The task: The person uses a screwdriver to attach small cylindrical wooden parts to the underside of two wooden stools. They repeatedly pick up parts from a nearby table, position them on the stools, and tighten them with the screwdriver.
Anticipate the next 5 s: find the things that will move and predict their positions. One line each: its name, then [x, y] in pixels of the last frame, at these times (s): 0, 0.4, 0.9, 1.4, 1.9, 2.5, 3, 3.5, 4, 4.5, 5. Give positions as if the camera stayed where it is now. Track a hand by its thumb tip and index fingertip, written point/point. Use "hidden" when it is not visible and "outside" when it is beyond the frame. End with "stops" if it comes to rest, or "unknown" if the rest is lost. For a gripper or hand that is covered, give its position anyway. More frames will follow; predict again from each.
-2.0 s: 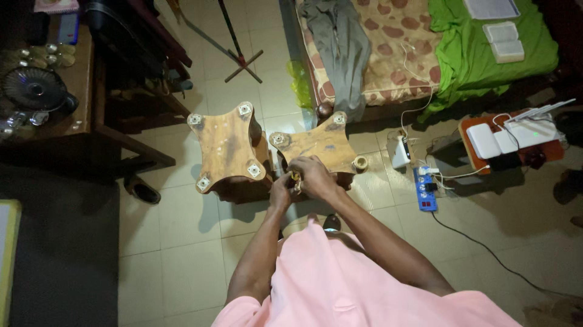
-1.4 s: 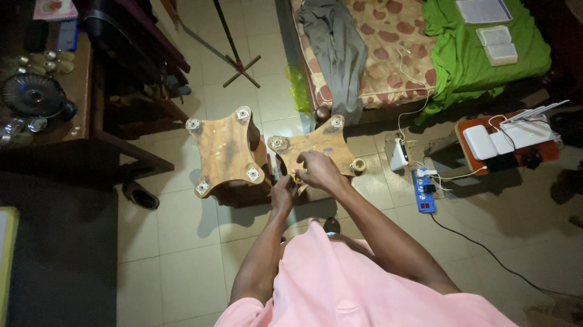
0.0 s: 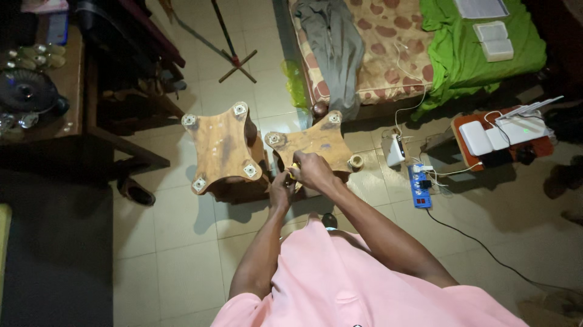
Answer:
yellow and black screwdriver: [294, 168] [294, 168] [293, 165] [298, 168] [298, 168] [300, 167] [308, 175] [319, 174] [350, 160] [339, 148] [334, 150]
round metallic foot knob: [290, 181] [295, 181] [295, 181] [294, 184] [292, 182] [297, 180] [300, 183] [305, 181] [309, 183] [299, 191] [303, 200]
left hand: [293, 183]/[291, 175] [293, 187]/[295, 175] [292, 184]/[293, 172] [296, 185]/[294, 173] [293, 183]/[293, 177] [300, 183]/[296, 172] [301, 182]/[299, 175] [307, 187]/[305, 173] [310, 189]/[306, 174] [304, 199]/[293, 184] [311, 206]/[299, 191]
right hand: [290, 170]/[298, 164] [300, 172]/[294, 164] [296, 171]/[295, 160] [294, 172]/[297, 164] [295, 175]/[298, 164] [295, 175]/[298, 160] [305, 184]/[307, 174] [311, 182]/[313, 173] [336, 163]/[334, 160] [327, 157]/[330, 162] [327, 161]/[326, 163]

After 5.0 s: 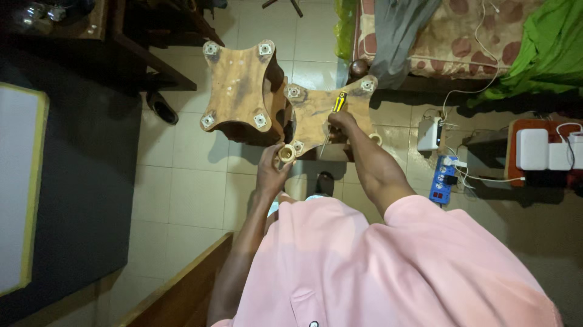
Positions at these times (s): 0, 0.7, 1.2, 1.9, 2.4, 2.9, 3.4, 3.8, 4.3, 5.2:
round metallic foot knob: [286, 153] [290, 154] [295, 141] [301, 138] [298, 125] [302, 133] [307, 132] [306, 136] [280, 143] [202, 192]
gold cone-shaped foot base: hidden hidden [292, 149] [301, 142] [307, 138] hidden hidden hidden [299, 150] [226, 178]
left hand: [293, 162]/[283, 144] [298, 163]/[286, 146] [299, 150]/[292, 132] [294, 138]/[299, 137] [295, 137]/[294, 117] [299, 146]/[302, 122] [301, 145]/[305, 122] [304, 149]/[305, 126] [296, 150]/[282, 134] [215, 190]/[198, 183]
right hand: [329, 120]/[328, 121] [323, 115]/[337, 120] [304, 149]/[309, 149] [308, 139]/[311, 137] [317, 121]/[304, 123] [317, 127]/[307, 126] [321, 122]/[310, 121] [317, 121]/[304, 121] [305, 141]/[302, 145] [222, 179]/[218, 176]

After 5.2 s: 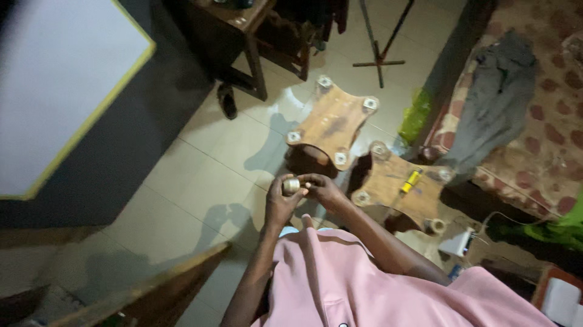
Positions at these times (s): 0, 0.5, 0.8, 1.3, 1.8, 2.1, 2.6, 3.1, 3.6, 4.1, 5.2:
round metallic foot knob: [291, 186] [216, 136] [196, 97] [169, 11] outside outside outside outside outside outside outside
gold cone-shaped foot base: [306, 185] [258, 158] [239, 132] [225, 67] [220, 27] outside outside outside outside outside outside
left hand: [305, 191]/[290, 177] [254, 160]/[239, 146] [240, 136]/[226, 123] [213, 67]/[204, 55] [213, 24]/[216, 11] outside outside outside outside outside outside
right hand: [304, 185]/[298, 179] [255, 153]/[253, 163] [236, 127]/[236, 133] [232, 60]/[234, 66] [231, 23]/[228, 29] outside outside outside outside outside outside

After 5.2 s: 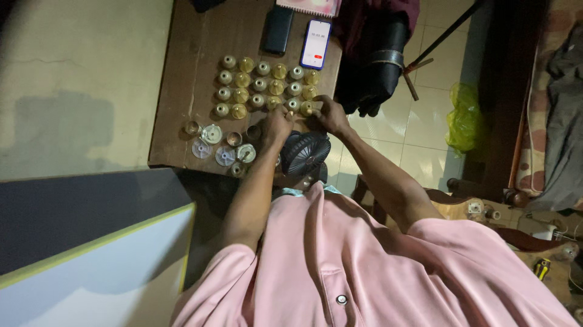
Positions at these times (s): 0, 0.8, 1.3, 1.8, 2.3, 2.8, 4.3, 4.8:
left hand: [290, 115]/[285, 112] [324, 116]/[321, 104] [319, 115]/[318, 101] [301, 104]/[300, 89] [281, 115]/[276, 106] [286, 116]/[280, 108] [285, 115]/[278, 107] [350, 135]/[354, 120]
right hand: [313, 111]/[318, 101] [328, 108]/[325, 91] [322, 107]/[326, 107] [320, 94]/[320, 88] [312, 100]/[310, 95] [309, 98]/[309, 94] [306, 111]/[311, 108] [352, 140]/[350, 140]

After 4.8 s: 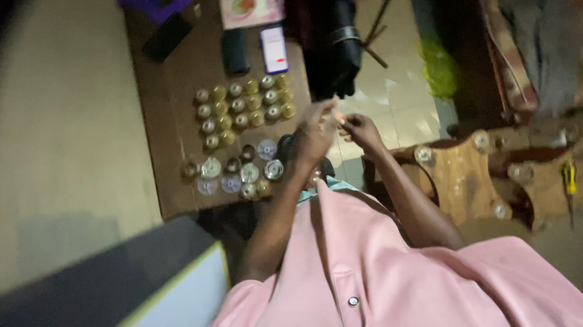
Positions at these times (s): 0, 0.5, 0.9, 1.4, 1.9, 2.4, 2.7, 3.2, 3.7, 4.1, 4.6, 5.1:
yellow and black screwdriver: [570, 183] [570, 183] [570, 183] [570, 183] [570, 183] [570, 183] [570, 183] [570, 183] outside [570, 165] outside outside
left hand: [333, 119]/[333, 103] [443, 214]/[443, 204] [478, 249]/[473, 239] [529, 260]/[522, 251] [577, 266]/[565, 260] outside outside outside outside outside outside outside
right hand: [343, 123]/[342, 122] [431, 209]/[426, 207] [465, 243]/[458, 240] [531, 272]/[524, 268] [579, 278]/[576, 274] outside outside outside outside outside outside outside

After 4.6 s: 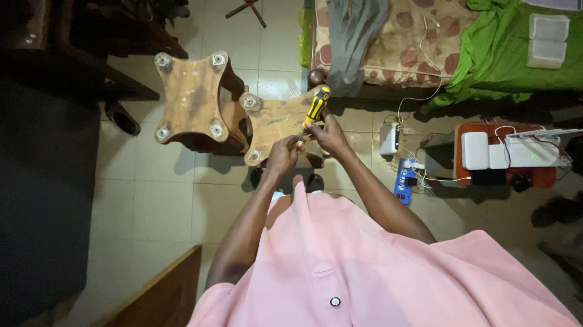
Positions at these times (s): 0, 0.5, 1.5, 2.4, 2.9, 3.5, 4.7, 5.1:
yellow and black screwdriver: [315, 108] [312, 118] [309, 112] [309, 110] [307, 108] [304, 105] [299, 98] [296, 108]
left hand: [300, 143]/[301, 138] [298, 134]/[302, 130] [302, 121]/[308, 118] [304, 120]/[311, 115] [305, 119]/[309, 117] [303, 116]/[309, 113] [299, 106]/[302, 114] [298, 113]/[300, 120]
right hand: [308, 124]/[313, 111] [309, 120]/[317, 104] [309, 118]/[311, 104] [311, 116]/[312, 102] [309, 115]/[311, 102] [306, 112]/[309, 98] [297, 96]/[310, 94] [296, 104]/[305, 99]

